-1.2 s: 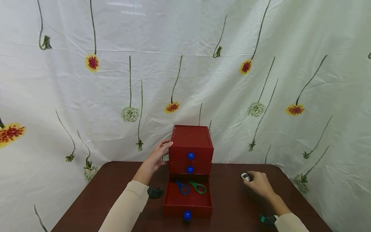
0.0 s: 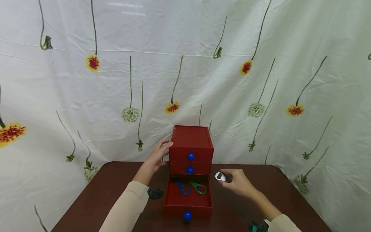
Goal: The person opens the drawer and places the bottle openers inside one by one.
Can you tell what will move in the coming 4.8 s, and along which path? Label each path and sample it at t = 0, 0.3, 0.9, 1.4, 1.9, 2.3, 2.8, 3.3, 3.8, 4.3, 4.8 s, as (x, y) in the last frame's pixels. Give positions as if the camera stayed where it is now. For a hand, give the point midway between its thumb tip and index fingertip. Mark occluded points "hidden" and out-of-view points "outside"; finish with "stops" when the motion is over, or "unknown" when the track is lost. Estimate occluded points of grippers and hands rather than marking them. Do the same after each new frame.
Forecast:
black-handled metal bottle opener: (223, 177) (213, 180) (196, 182) (190, 182) (186, 183) (182, 185) (178, 191) stops
right hand: (211, 176) (201, 179) (185, 181) (178, 183) (174, 184) (170, 186) (168, 181) (171, 180) (173, 183) (178, 192) (181, 202)

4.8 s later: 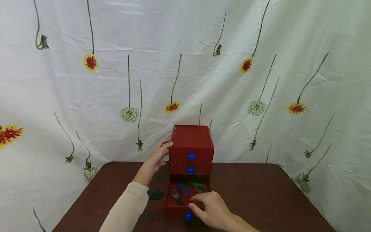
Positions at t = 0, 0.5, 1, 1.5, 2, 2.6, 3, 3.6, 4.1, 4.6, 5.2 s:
red drawer with blue knob: (188, 202) (188, 202) (189, 202) (190, 199) (190, 195) (190, 192) (190, 189) (190, 185) (190, 184) (190, 182) (190, 180)
right hand: (181, 203) (181, 218) (182, 222) (184, 218) (183, 213) (184, 207) (184, 201) (183, 197) (182, 192) (182, 188) (182, 185)

